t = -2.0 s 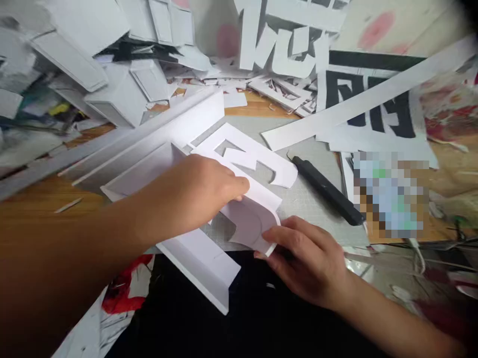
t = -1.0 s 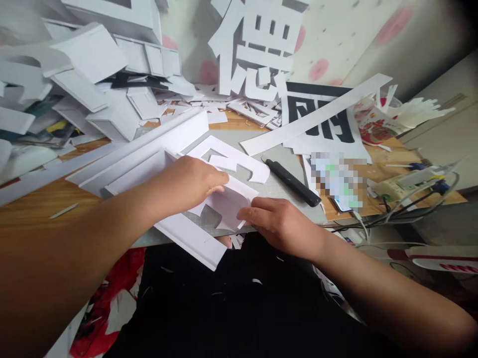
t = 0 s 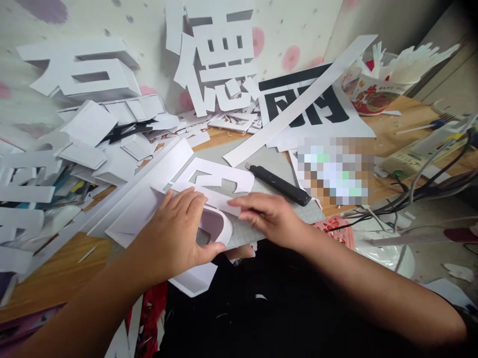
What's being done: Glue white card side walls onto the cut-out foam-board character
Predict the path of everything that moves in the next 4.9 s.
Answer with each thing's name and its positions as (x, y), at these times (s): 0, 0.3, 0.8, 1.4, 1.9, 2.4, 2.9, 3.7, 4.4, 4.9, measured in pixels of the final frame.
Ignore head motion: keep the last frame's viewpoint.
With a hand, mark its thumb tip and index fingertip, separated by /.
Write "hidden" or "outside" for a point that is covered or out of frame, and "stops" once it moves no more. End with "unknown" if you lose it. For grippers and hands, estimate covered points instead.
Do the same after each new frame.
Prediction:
left hand: (217, 241)/(207, 203) (210, 240)/(210, 201) (211, 243)/(211, 198) (208, 247)/(208, 198) (213, 256)/(209, 206) (214, 257)/(206, 217) (220, 221)/(212, 219) (218, 214)/(208, 219) (219, 213)/(209, 218) (203, 219)/(207, 222)
right hand: (238, 217)/(227, 213) (235, 227)/(231, 223) (228, 228)/(234, 224) (233, 229)/(227, 219) (230, 228)/(217, 227) (228, 225)/(220, 226) (224, 236)/(218, 224) (216, 250)/(220, 243) (214, 249)/(218, 242) (217, 245)/(214, 243)

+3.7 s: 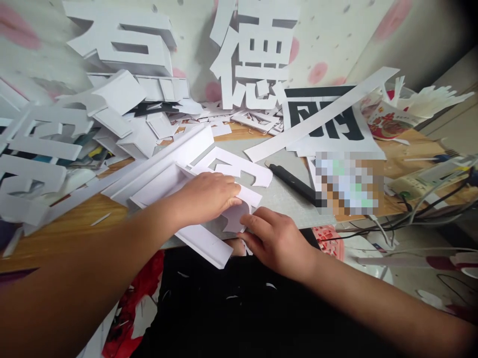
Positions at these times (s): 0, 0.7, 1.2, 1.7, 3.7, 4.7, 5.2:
curved white card strip: (240, 201) (239, 199) (238, 205) (238, 207) (242, 202) (247, 212) (247, 211)
left hand: (239, 200)/(228, 204) (240, 200)/(229, 204) (224, 203)/(226, 207) unknown
right hand: (242, 230)/(241, 227) (241, 229)/(240, 225) (241, 227)/(237, 225) (248, 219)/(242, 232) (242, 221)/(236, 223) (252, 238)/(238, 231) (241, 235)/(243, 228)

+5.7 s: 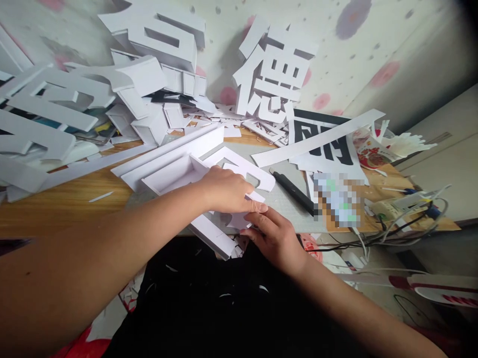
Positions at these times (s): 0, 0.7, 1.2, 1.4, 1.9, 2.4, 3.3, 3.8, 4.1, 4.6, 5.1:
black utility knife: (294, 193) (294, 193) (294, 193) (294, 193) (294, 193) (294, 193) (312, 207) (308, 224) (296, 242) (282, 242) (275, 241)
left hand: (269, 208)/(241, 202) (264, 205)/(240, 202) (262, 210)/(238, 202) (264, 212)/(239, 203) (261, 211)/(240, 205) (264, 214)/(247, 213) (263, 212)/(252, 221) (265, 212)/(252, 219) (265, 215)/(251, 222) stops
right hand: (244, 229)/(242, 221) (252, 222)/(248, 220) (257, 227)/(246, 216) (262, 228)/(249, 217) (260, 234)/(248, 224) (262, 237)/(249, 228) (315, 209)/(306, 189) (321, 242)/(307, 212) (320, 261)/(294, 231) (300, 260)/(277, 232) (298, 259)/(274, 232)

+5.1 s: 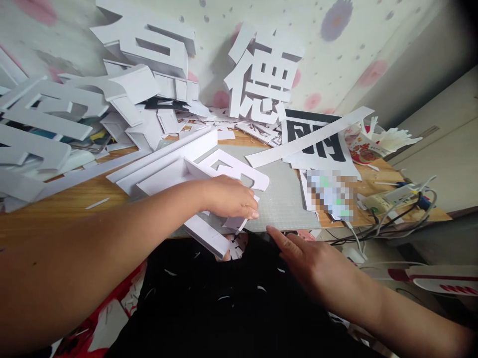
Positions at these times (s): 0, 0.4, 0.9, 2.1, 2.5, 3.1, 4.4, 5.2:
black utility knife: (269, 239) (265, 241) (260, 252) (259, 247) (268, 242) (264, 243) (274, 244) (271, 241)
right hand: (291, 255)/(267, 230) (283, 257)/(262, 232) (279, 265)/(261, 243) (273, 262)/(258, 240) (284, 258)/(269, 232) (276, 256)/(261, 233) (291, 259)/(270, 233) (286, 258)/(271, 230)

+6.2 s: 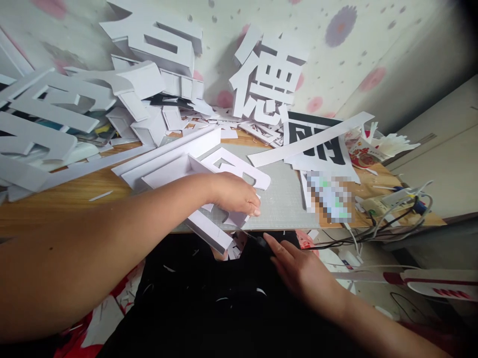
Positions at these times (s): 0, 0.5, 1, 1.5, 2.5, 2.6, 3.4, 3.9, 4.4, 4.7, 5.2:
curved white card strip: (246, 219) (245, 218) (246, 217) (242, 217) (244, 218) (244, 219) (243, 219) (243, 206) (242, 192) (233, 196) (234, 194)
black utility knife: (266, 243) (267, 240) (271, 251) (263, 239) (267, 240) (265, 241) (279, 248) (292, 197) (301, 207) stops
left hand: (258, 214)/(247, 219) (258, 214)/(244, 219) (257, 214)/(247, 220) (257, 210)/(245, 218) (257, 214)/(246, 219) (257, 214)/(246, 219) (257, 213)/(246, 220) (251, 213)/(248, 207) (228, 206)/(223, 196) (245, 223)/(235, 220) (246, 218)/(236, 229)
right hand: (277, 259)/(266, 236) (277, 256)/(266, 230) (281, 267)/(266, 243) (275, 257)/(263, 231) (274, 257)/(264, 231) (273, 255)/(263, 231) (292, 265)/(274, 241) (296, 206)/(292, 195) (273, 215)/(264, 215) (246, 224)/(247, 211) (242, 221)/(245, 214)

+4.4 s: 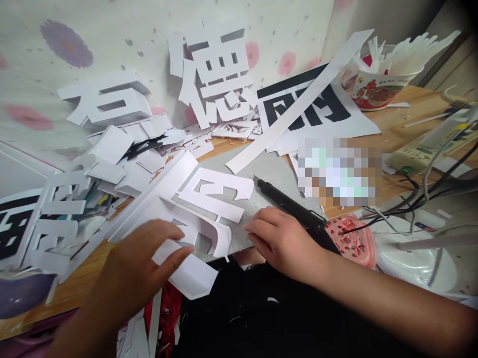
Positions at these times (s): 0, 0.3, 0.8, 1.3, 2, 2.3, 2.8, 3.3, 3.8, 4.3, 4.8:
left hand: (191, 248)/(184, 238) (222, 255)/(212, 253) (221, 248)/(212, 266) (219, 245)/(221, 252) (218, 243)/(227, 248) (218, 240)/(224, 251) (222, 239)/(223, 251) (226, 237)/(211, 257) (227, 244)/(215, 256) (223, 250)/(220, 256) (225, 247)/(220, 257)
right hand: (251, 234)/(244, 236) (235, 247)/(233, 231) (230, 245)/(233, 235) (227, 245)/(234, 235) (226, 242)/(233, 234) (227, 241)/(233, 234) (231, 237)/(233, 232) (230, 237)/(234, 234) (234, 240)/(233, 232) (230, 239)/(232, 233) (231, 238)/(236, 234)

